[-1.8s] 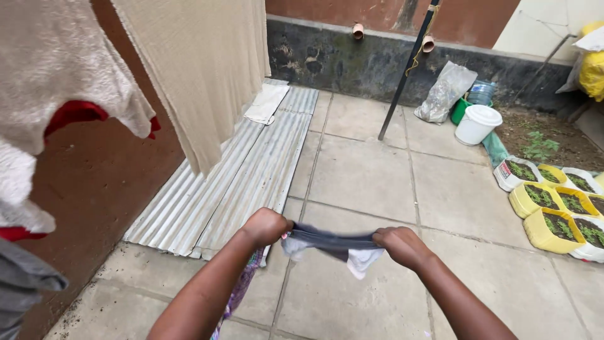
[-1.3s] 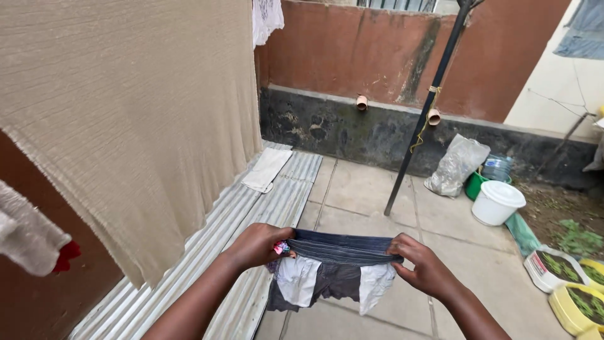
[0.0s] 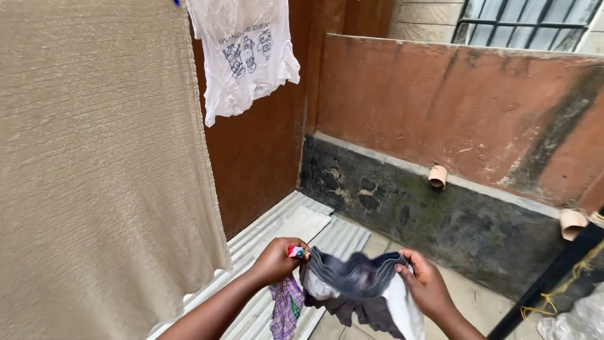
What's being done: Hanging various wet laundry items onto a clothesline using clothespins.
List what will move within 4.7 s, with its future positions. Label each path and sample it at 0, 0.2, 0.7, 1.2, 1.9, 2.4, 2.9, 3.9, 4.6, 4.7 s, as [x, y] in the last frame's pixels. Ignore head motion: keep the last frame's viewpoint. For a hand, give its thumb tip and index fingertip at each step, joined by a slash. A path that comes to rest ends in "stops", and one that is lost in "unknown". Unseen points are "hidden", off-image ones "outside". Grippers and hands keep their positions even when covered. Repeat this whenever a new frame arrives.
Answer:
grey shorts with white pockets: [357, 293] [343, 264] [329, 181] [314, 121] [304, 106] [319, 117] [333, 131] [335, 121] stops
purple plaid handkerchief: [285, 307] [279, 282] [278, 215] [272, 161] [255, 156] [300, 141] [278, 137] [306, 129] [291, 130] [292, 131]
pink clothespin: [293, 253] [276, 236] [283, 160] [263, 71] [286, 49] hidden hidden hidden hidden hidden
red clothespin: [292, 248] [275, 232] [281, 157] [263, 69] [289, 47] [308, 67] [304, 60] [306, 52] [303, 44] [303, 44]
left hand: [309, 258]/[307, 255] [292, 233]/[290, 234] [294, 153]/[291, 150] [275, 69]/[267, 70] [289, 51]/[285, 50] [313, 74]/[303, 71] [320, 67]/[302, 71] [319, 60]/[304, 57] [317, 51]/[298, 50] [320, 52]/[298, 50]
right hand: [402, 265]/[403, 251] [389, 240]/[390, 231] [365, 151]/[367, 146] [338, 71]/[340, 67] [322, 60]/[316, 61] [327, 66]/[325, 68] [323, 83]/[323, 76] [332, 67]/[329, 67] [323, 79]/[325, 72] [317, 81]/[322, 71]

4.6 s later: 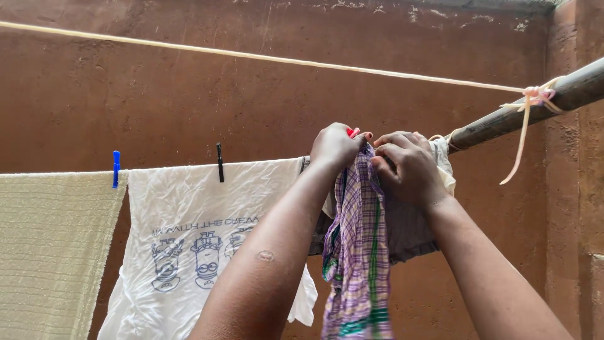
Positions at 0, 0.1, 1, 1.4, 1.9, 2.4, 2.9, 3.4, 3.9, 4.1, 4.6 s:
purple plaid handkerchief: [359, 246] [350, 242] [364, 243] [375, 247] [376, 252] [372, 244] [376, 247] [373, 256] [365, 245] [376, 246] [410, 254]
pink clothespin: hidden hidden hidden hidden hidden [379, 141] [360, 162] [359, 159] stops
red clothespin: [350, 132] [350, 132] [351, 141] [357, 150] [359, 153] [352, 154] [355, 155] [352, 159] [343, 239] [315, 230] [287, 243]
left hand: [369, 134]/[350, 142] [373, 135]/[351, 142] [355, 146]/[352, 147] [374, 162]/[351, 158] [369, 174]/[350, 165] [362, 172]/[343, 164] [363, 172]/[344, 163] [347, 164]/[342, 163] [366, 236]/[328, 241] [331, 225]/[327, 230] [308, 248]/[299, 255]
right hand: [374, 160]/[377, 151] [365, 164]/[374, 151] [375, 151]/[367, 150] [381, 135]/[374, 136] [367, 151]/[367, 146] [383, 124]/[391, 135] [353, 139]/[362, 151] [352, 150]/[355, 149] [381, 218]/[378, 221] [413, 204]/[400, 207] [501, 240]/[497, 245]

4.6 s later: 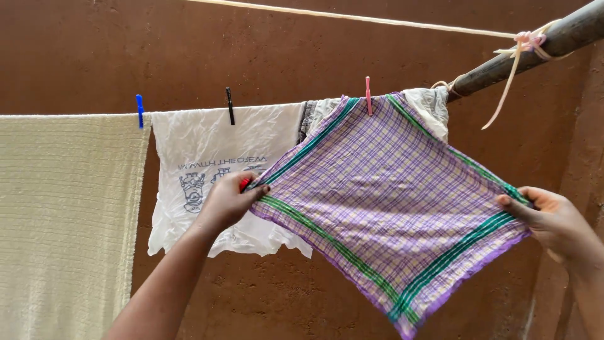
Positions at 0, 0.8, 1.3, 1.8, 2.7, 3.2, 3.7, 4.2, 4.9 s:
purple plaid handkerchief: [382, 203] [437, 221] hidden hidden hidden hidden hidden hidden hidden
red clothespin: [245, 182] hidden hidden hidden hidden outside hidden hidden hidden

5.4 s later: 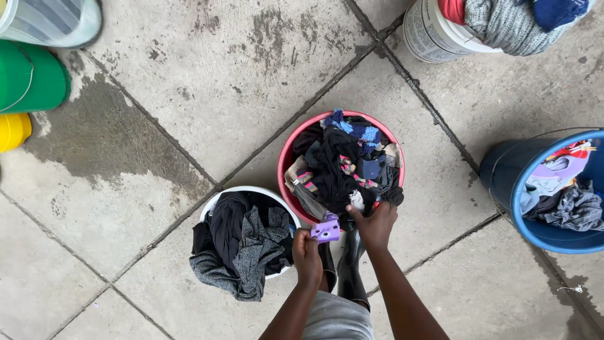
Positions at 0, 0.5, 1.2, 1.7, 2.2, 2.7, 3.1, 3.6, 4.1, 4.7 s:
red clothespin: [363, 230] [341, 237] [381, 238] [360, 170] [370, 184] [383, 200] [394, 214] [418, 216] [442, 217] [480, 250]
purple polka-dot sock: [326, 229] [318, 216] [327, 230] [332, 236] [334, 233] [334, 233] [334, 233] [335, 233] [333, 230] [451, 188]
purple polka-dot sock: hidden hidden hidden hidden hidden [356, 150] [367, 188] [415, 205] [416, 217] [450, 233]
blue patterned fuzzy sock: hidden hidden [358, 207] [340, 211] [345, 213] [348, 217] [342, 219] [346, 195] stops
black sock: [332, 175] [334, 192] [298, 190] [310, 180] [305, 184] [309, 188] [308, 184] [318, 170] stops
left hand: [316, 236]/[315, 238] [329, 201]/[309, 194] [327, 214]/[328, 204] [321, 205]/[317, 202] [319, 203]/[311, 201] [342, 210]/[311, 202] [336, 210]/[324, 198] [331, 205]/[313, 200] [308, 213]/[311, 212] [451, 195]/[454, 198]
right hand: [349, 208]/[377, 207] [337, 240]/[341, 234] [374, 233]/[380, 233] [350, 176]/[360, 168] [365, 141]/[364, 130] [359, 159]/[359, 151] [381, 203]/[378, 199] [445, 199]/[428, 195] [436, 211]/[427, 197] [463, 245]/[455, 233]

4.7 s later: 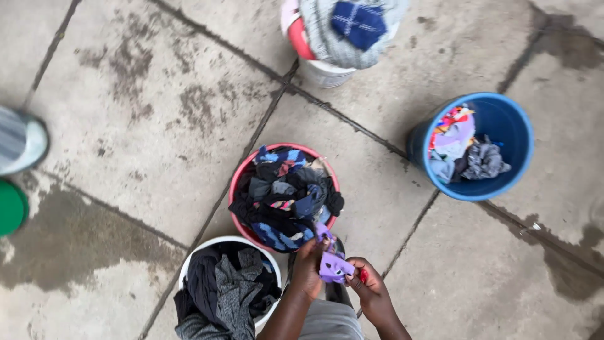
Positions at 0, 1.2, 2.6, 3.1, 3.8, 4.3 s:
purple polka-dot sock: [324, 233] [461, 155] hidden hidden hidden hidden
purple polka-dot sock: [335, 268] [455, 173] hidden hidden hidden hidden
left hand: [325, 239]/[335, 237] [475, 150]/[469, 160] unknown
right hand: [349, 275]/[344, 265] [468, 91]/[466, 82] unknown

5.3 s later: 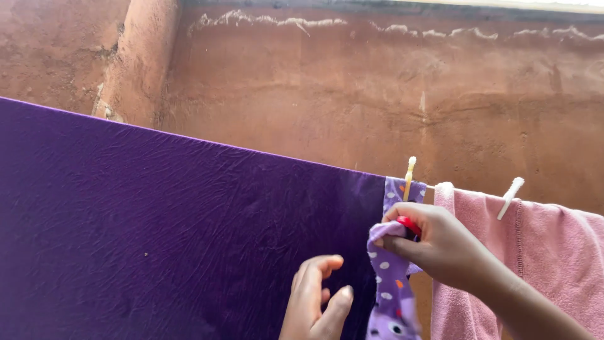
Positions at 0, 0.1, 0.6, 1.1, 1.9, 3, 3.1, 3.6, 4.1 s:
red clothespin: [409, 224] [395, 224] [392, 184] [398, 169] hidden hidden hidden hidden hidden
purple polka-dot sock: [392, 283] [391, 287] [381, 277] [375, 240] [375, 268] hidden hidden hidden hidden
left hand: [346, 290]/[332, 259] [365, 276]/[348, 242] [384, 217]/[378, 203] [360, 192]/[360, 183] [361, 219]/[360, 218] unknown
right hand: [382, 237]/[382, 235] [366, 237]/[373, 231] [373, 193]/[374, 201] [377, 185]/[379, 181] [370, 190]/[378, 185] outside unknown

